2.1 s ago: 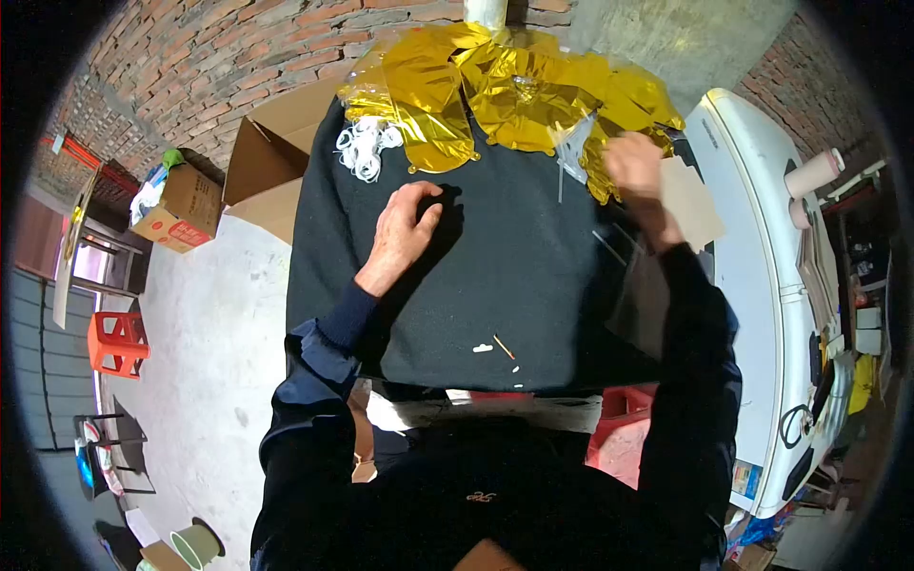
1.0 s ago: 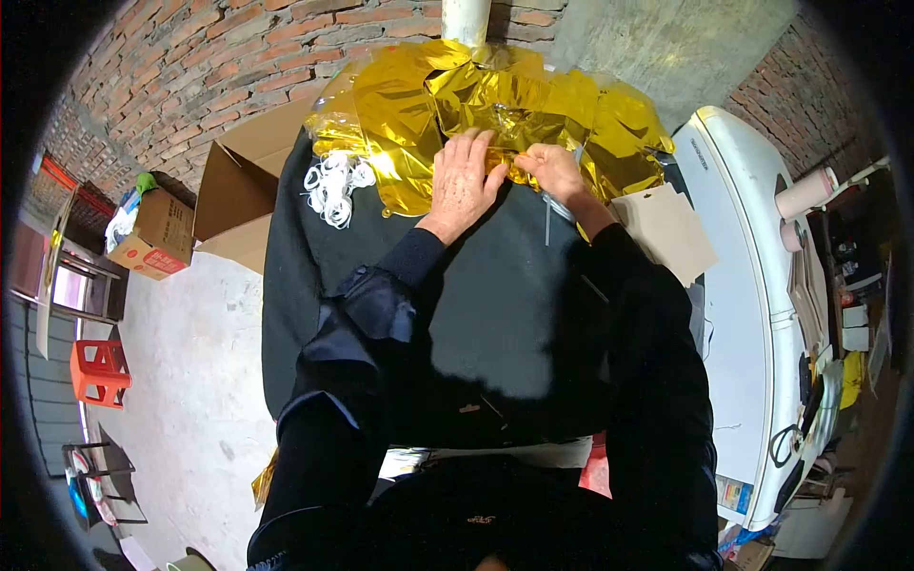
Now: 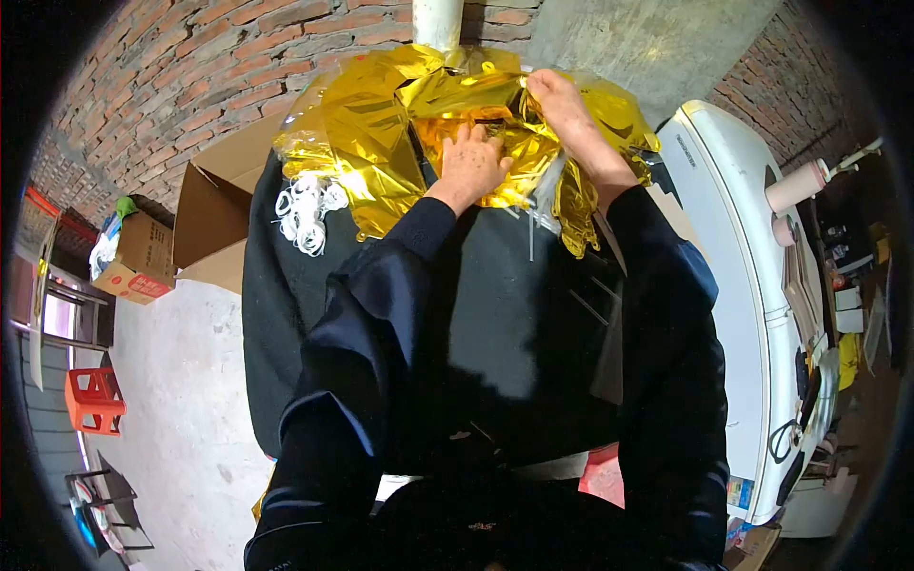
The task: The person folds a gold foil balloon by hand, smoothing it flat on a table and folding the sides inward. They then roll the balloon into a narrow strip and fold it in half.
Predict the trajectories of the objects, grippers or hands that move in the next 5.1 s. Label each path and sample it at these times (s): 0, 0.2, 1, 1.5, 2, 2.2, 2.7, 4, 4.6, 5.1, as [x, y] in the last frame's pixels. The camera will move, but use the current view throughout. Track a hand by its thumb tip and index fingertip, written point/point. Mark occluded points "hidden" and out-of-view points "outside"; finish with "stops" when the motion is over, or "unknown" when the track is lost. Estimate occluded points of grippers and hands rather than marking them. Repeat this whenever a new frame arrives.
gold foil letter A balloon: [478, 94] [493, 80] [729, 28] [505, 194] [460, 345] [445, 364] [447, 384] [438, 357] [433, 359] [430, 369]
left hand: [512, 164]/[500, 141] [520, 172]/[507, 137] [525, 173]/[505, 139] [426, 175]/[479, 178] [389, 354]/[398, 353] [363, 354]/[360, 357] [388, 389]/[363, 354] [414, 353]/[376, 299] [495, 413]/[481, 353] [454, 464]/[434, 403]
right hand: [524, 76]/[524, 84] [551, 56]/[546, 58] unknown

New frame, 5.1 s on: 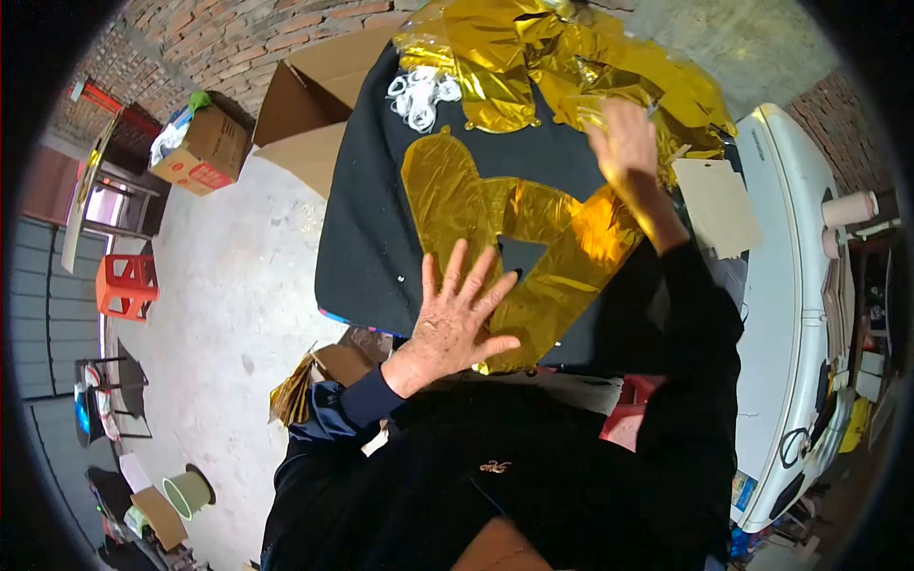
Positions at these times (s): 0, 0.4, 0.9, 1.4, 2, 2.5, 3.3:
left hand: [516, 344]/[514, 275] [467, 299]/[445, 242] [447, 267]/[429, 224] [332, 247]/[314, 244] [491, 267]/[484, 211] [489, 232]/[475, 173] [510, 157]/[490, 121]
right hand: [587, 129]/[600, 105] [572, 247]/[578, 204] [575, 247]/[577, 205] [565, 250]/[569, 206] [559, 249]/[559, 207] [516, 133]/[509, 115] [529, 81]/[526, 72]

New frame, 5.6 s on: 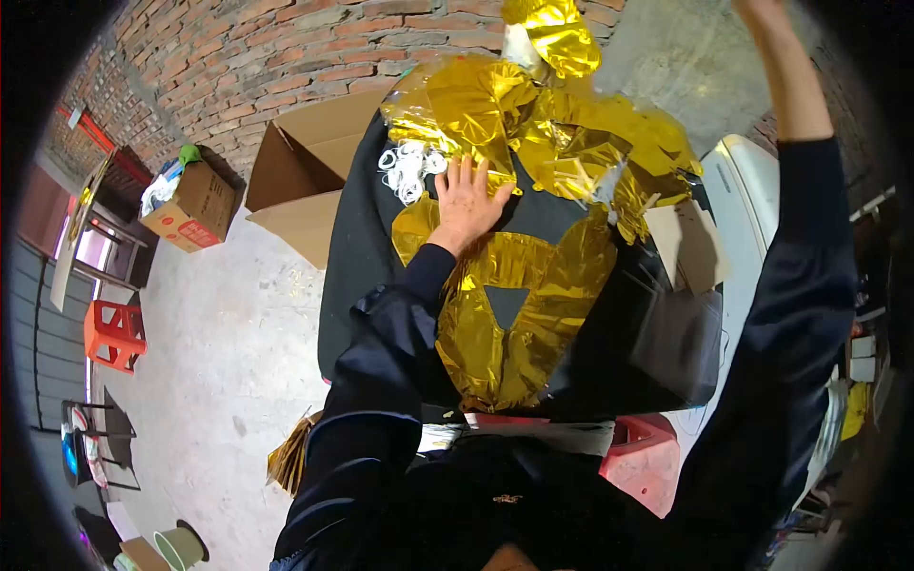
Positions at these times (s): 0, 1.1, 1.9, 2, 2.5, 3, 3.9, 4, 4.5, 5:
gold foil balloon with red valve dot: [554, 31] [521, 349] [528, 326] [527, 325] [521, 316] [520, 319] [527, 330] [526, 334] [592, 302] [592, 302]
left hand: [510, 187]/[484, 160] [477, 266]/[483, 271] [530, 308]/[534, 263] [529, 321]/[530, 274] [526, 323]/[527, 275] [524, 335]/[530, 289] [532, 332]/[530, 280] [531, 335]/[530, 285] [529, 336]/[527, 285] [529, 317]/[525, 267]

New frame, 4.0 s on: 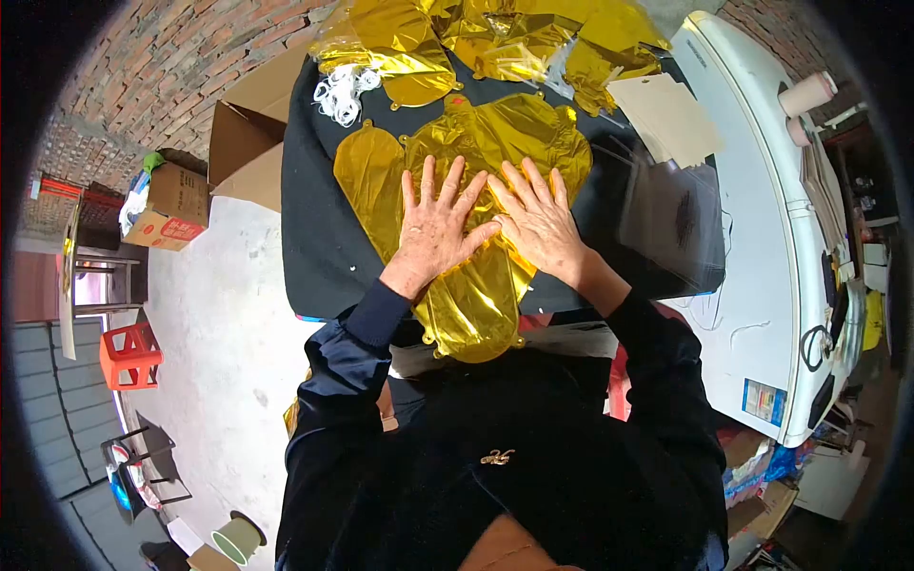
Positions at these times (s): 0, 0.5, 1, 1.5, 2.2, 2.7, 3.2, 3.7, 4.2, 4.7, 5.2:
gold foil balloon with red valve dot: [480, 221] [554, 167] stops
gold foil letter Y balloon: hidden [611, 58] [611, 58] [606, 59] [607, 54] [605, 50] [607, 51] [615, 46] [616, 32] [632, 26] [645, 15]
left hand: [496, 226]/[483, 172] [493, 227]/[480, 172] [485, 204]/[470, 152] [511, 170]/[501, 128] [561, 109]/[562, 84] [583, 92]/[589, 67] [596, 68]/[599, 37] [599, 37]/[587, 33] [592, 11]/[588, 18] [617, 1]/[612, 7] outside
right hand: [499, 220]/[494, 178] [597, 72]/[603, 54] [605, 57]/[610, 52] [574, 95]/[586, 95] [570, 90]/[576, 89] [583, 75]/[589, 85] [606, 58]/[606, 58] [632, 81]/[642, 69] [624, 98]/[633, 81] [613, 96]/[617, 81] [586, 79]/[596, 63]

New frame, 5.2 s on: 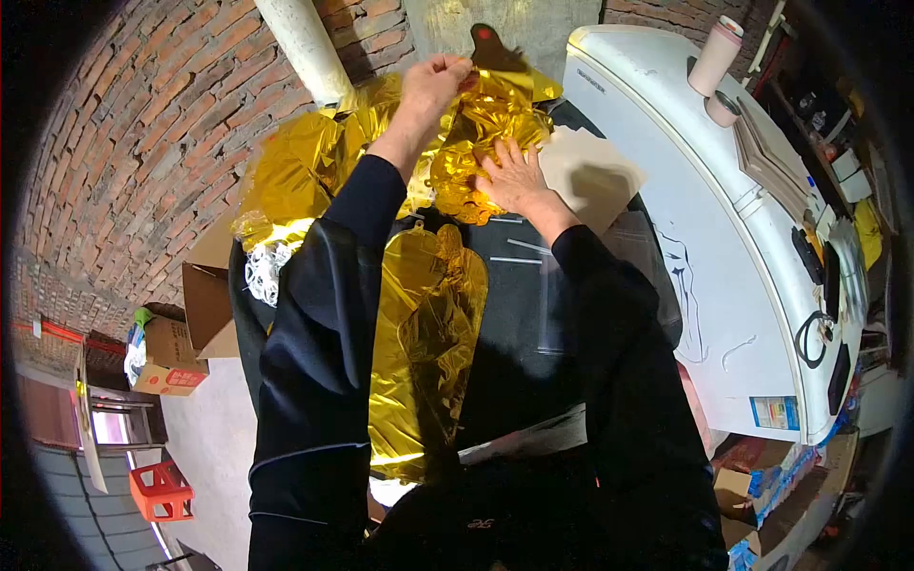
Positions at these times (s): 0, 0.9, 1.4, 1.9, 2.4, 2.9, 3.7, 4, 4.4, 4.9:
gold foil letter Y balloon: [488, 89] [214, 195] [201, 242] [347, 398] [374, 389] [388, 383] [386, 393] [388, 385] [387, 395] [389, 384]
right hand: [474, 180]/[482, 152] [470, 179]/[477, 149] [423, 179]/[429, 177] [390, 259]/[357, 288] [402, 338]/[396, 326] [438, 319]/[443, 305] [433, 332]/[437, 305] [461, 441]/[466, 433] [454, 467]/[467, 463] [458, 465]/[463, 466]

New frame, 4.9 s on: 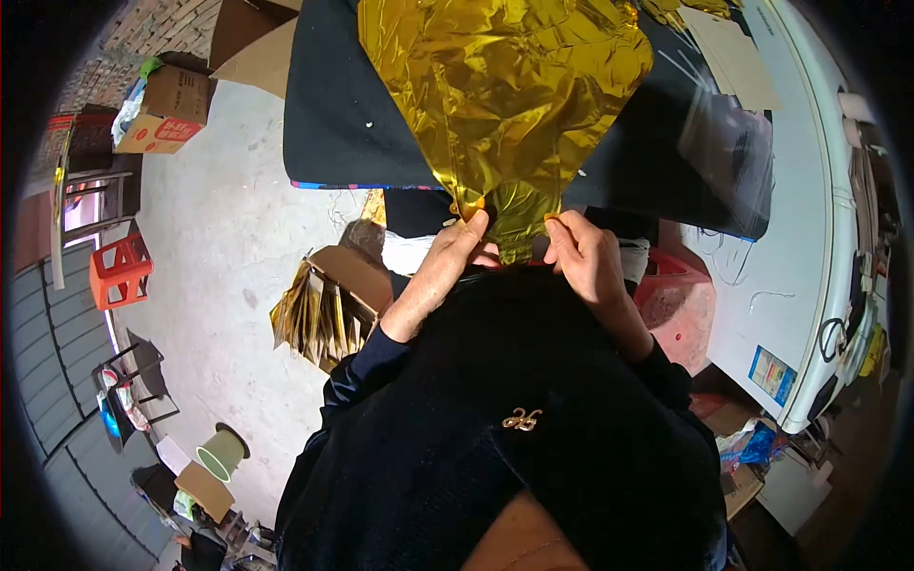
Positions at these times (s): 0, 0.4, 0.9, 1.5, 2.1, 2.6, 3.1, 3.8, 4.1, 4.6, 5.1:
left hand: [480, 210]/[499, 233] [485, 198]/[490, 193] [486, 194]/[498, 199] [482, 189]/[494, 202] [474, 115]/[460, 67] [518, 102]/[508, 54] [525, 94]/[519, 47] [525, 92]/[520, 47] [526, 92]/[523, 48] [526, 93]/[523, 48] [528, 94]/[506, 43]
right hand: [551, 224]/[549, 230] [545, 220]/[549, 227] [537, 214]/[533, 228] [552, 212]/[563, 216] [574, 23]/[592, 18] outside/[593, 6] [589, 1]/outside outside [563, 5]/[562, 10] outside/[543, 13] [510, 8]/[545, 29]

